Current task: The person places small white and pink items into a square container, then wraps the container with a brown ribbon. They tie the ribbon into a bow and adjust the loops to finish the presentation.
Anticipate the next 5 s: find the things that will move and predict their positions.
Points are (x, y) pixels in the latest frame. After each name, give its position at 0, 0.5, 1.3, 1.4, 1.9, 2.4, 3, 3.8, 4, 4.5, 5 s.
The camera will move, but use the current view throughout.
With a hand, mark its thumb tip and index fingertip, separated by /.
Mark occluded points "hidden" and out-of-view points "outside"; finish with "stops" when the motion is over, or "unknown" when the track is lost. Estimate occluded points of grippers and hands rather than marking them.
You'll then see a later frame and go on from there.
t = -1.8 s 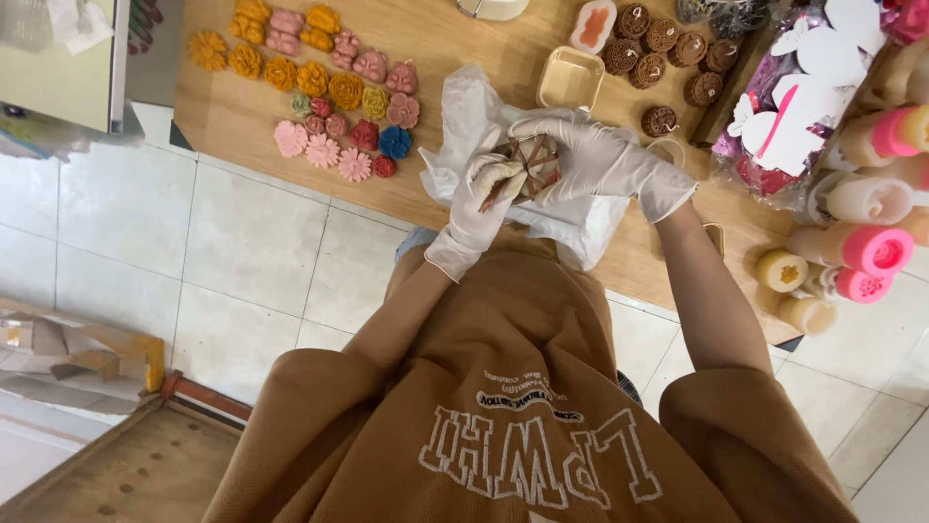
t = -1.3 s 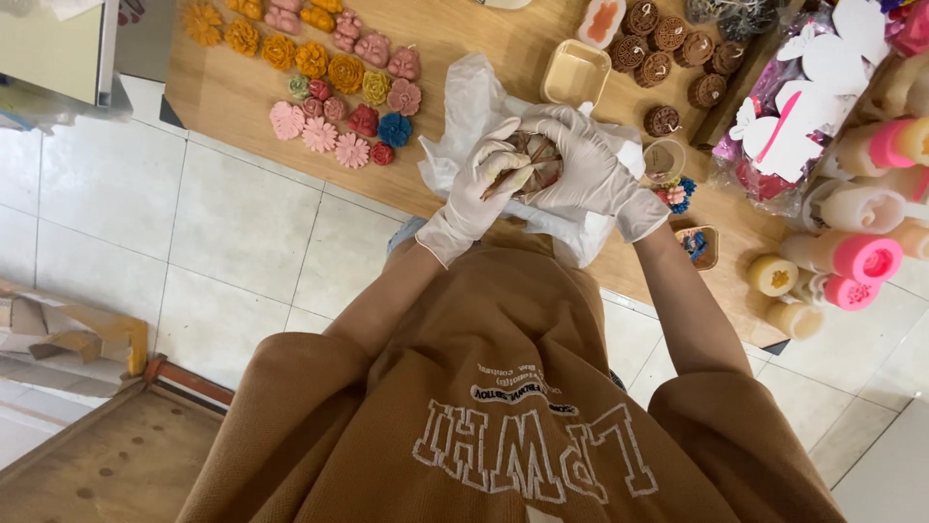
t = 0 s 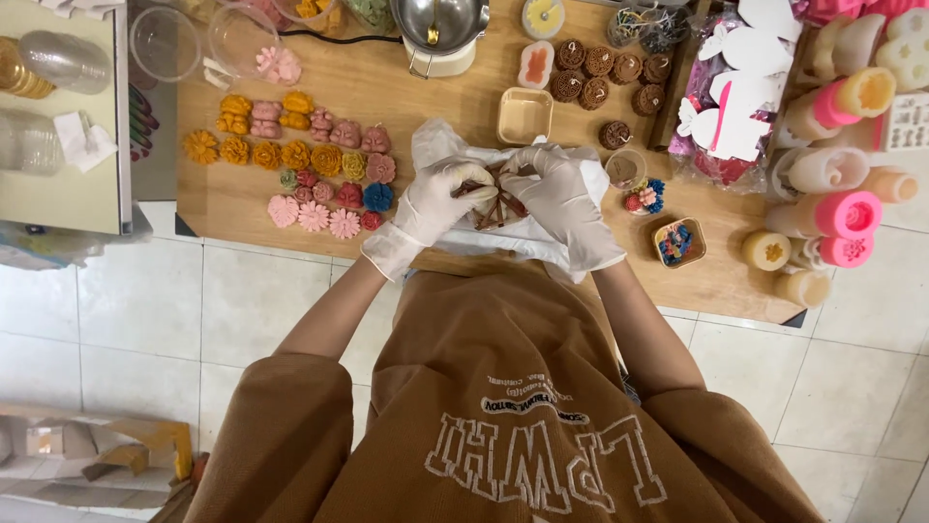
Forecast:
square container with clear lid: (499, 196) (495, 189) (511, 189) (511, 191) (504, 197) (502, 195) (497, 195) (492, 201) (483, 193) (483, 194) (481, 202)
brown ribbon: (499, 189) (496, 184) (511, 186) (511, 187) (505, 194) (505, 193) (497, 197) (494, 202) (488, 197) (485, 196) (486, 207)
left hand: (491, 196)/(485, 184) (488, 187)/(475, 179) (492, 192)/(495, 185) (493, 191)/(498, 187) (495, 201)/(485, 196) (484, 211)/(478, 199) (497, 222)/(490, 210) (481, 221)/(474, 215) stops
right hand: (507, 184)/(510, 173) (506, 187)/(508, 174) (530, 186)/(523, 176) (522, 183)/(515, 168) (519, 202)/(518, 196) (521, 198)/(519, 193) (515, 200)/(516, 195) (514, 198)/(515, 191) (512, 200)/(515, 195) (508, 196)/(509, 191) (505, 213)/(505, 207)

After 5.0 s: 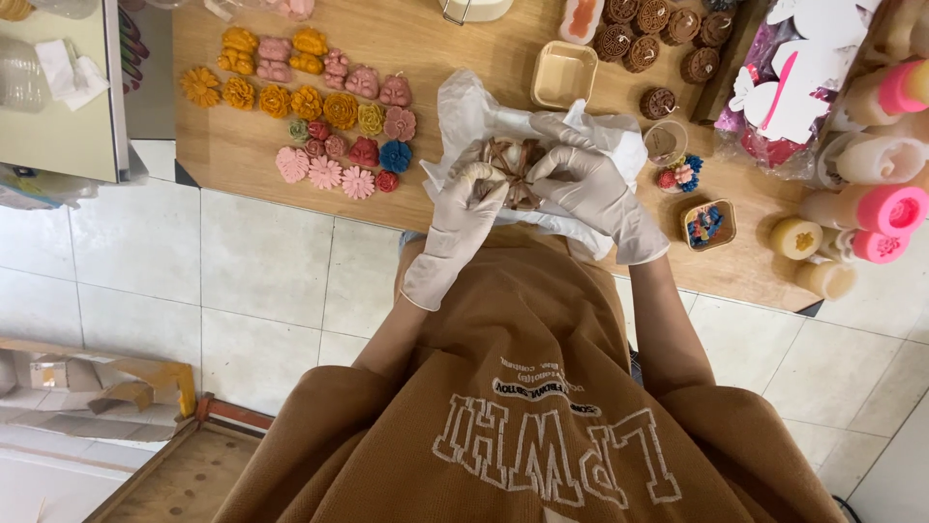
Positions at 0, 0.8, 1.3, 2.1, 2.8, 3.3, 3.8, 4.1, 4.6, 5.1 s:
square container with clear lid: (512, 171) (516, 168) (517, 163) (521, 164) (520, 160) (527, 165) (530, 163) (528, 163) (533, 161) (528, 155)
brown ribbon: (517, 177) (519, 171) (521, 167) (523, 171) (526, 170) (534, 171) (533, 168) (533, 169) (538, 166) (539, 156)
left hand: (505, 185)/(500, 180) (515, 186)/(508, 181) (514, 188)/(510, 183) (508, 192)/(502, 187) (519, 205)/(514, 194) (524, 206)/(520, 194) (511, 183)/(503, 172) (507, 177)/(497, 165) (518, 193)/(500, 182) (503, 195)/(545, 133)
right hand: (539, 187)/(540, 181) (537, 184)/(543, 178) (535, 181)/(541, 178) (540, 177)/(543, 173) (542, 189)/(541, 175) (544, 202)/(545, 186) (560, 183)/(565, 177) (560, 180)/(568, 171) (556, 178)/(563, 168) (567, 187)/(586, 178)

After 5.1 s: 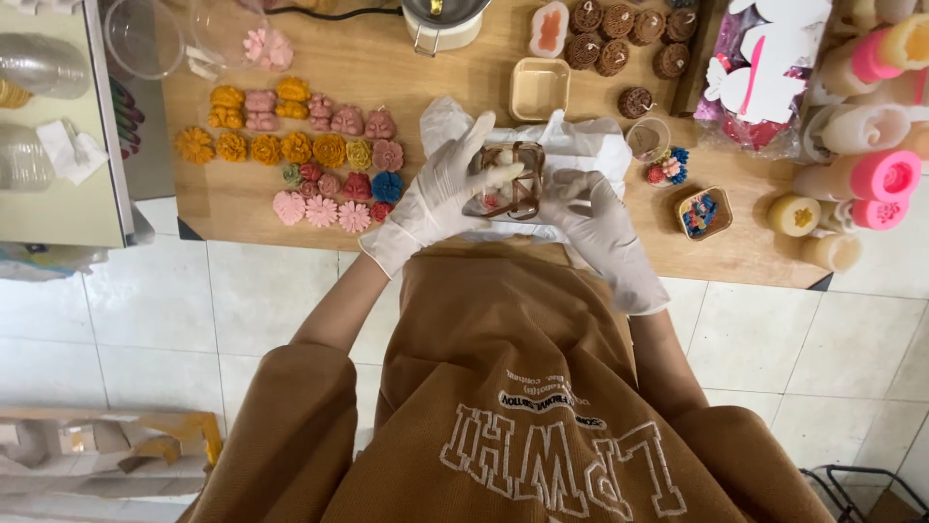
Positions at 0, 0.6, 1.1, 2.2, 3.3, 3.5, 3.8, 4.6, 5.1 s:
square container with clear lid: (507, 182) (501, 174) (499, 170) outside (524, 139) (523, 183) (523, 196) (505, 13) (536, 88)
brown ribbon: (517, 182) (508, 173) (511, 171) outside (540, 144) (546, 186) (549, 195) (528, 8) (552, 75)
left hand: (488, 222)/(519, 161) (461, 219)/(510, 168) (489, 213)/(516, 147) unknown
right hand: (547, 208)/(565, 197) (557, 166)/(563, 157) (551, 174)/(551, 166) outside (607, 101)/(597, 72) (611, 122)/(587, 94) (626, 117)/(573, 99) (592, 107)/(583, 112) (638, 152)/(615, 113)

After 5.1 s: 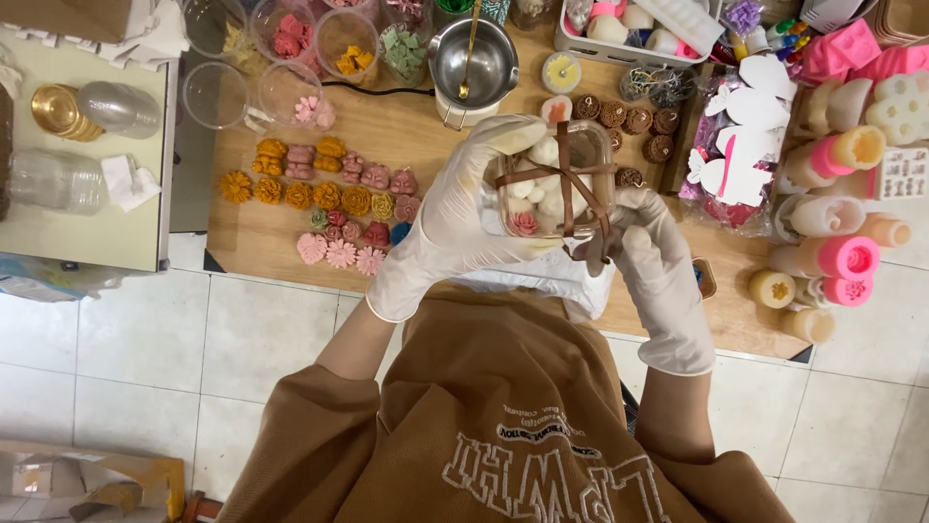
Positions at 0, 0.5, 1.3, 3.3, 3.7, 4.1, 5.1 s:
square container with clear lid: (553, 180) (545, 190) (547, 192) outside outside (576, 123) (522, 185)
brown ribbon: (565, 171) (559, 185) (557, 185) outside outside (596, 117) (531, 176)
left hand: (546, 256)/(535, 135) (546, 247)/(519, 130) (550, 254)/(527, 151) outside (636, 56)/outside (566, 198)/(581, 89) (535, 251)/(545, 199)
right hand: (632, 234)/(613, 203) (620, 232)/(623, 233) (607, 240)/(607, 243) outside outside (661, 117)/(684, 57) (606, 169)/(615, 138)

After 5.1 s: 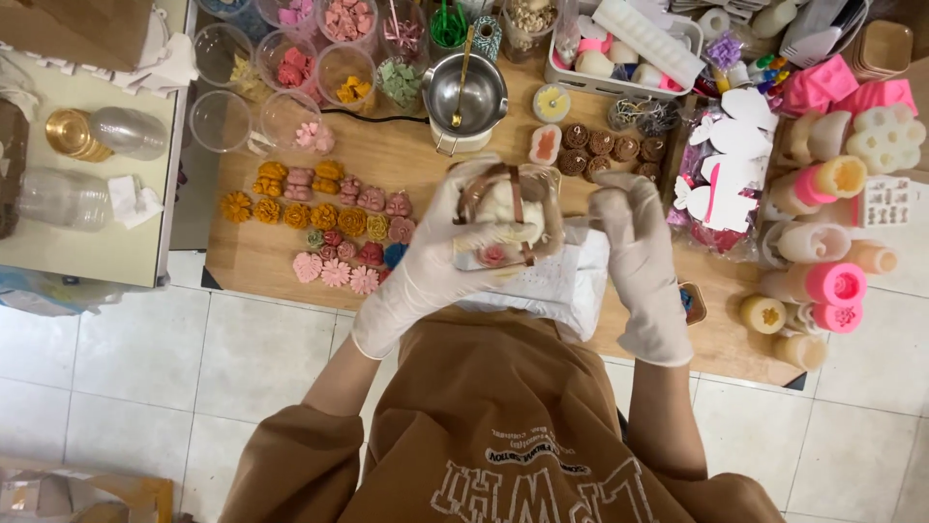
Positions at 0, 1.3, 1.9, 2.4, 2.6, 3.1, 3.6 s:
square container with clear lid: (508, 215) (592, 147) (670, 134) (745, 128) (691, 133) (749, 109) (785, 76)
brown ribbon: (517, 206) (535, 182) (524, 218) (665, 112) (710, 98) (602, 139) (575, 136)
left hand: (520, 276)/(529, 229) (529, 215)/(491, 123) (367, 202)/(375, 206) (423, 116)/(416, 62) (600, 140)/(631, 93) (498, 195)/(501, 223) (412, 210)/(425, 223)
right hand: (588, 200)/(597, 171) (593, 160)/(592, 108) (672, 151)/(689, 91) (752, 147)/(751, 85) (704, 150)/(702, 74) (772, 123)/(760, 78) (805, 93)/(799, 65)

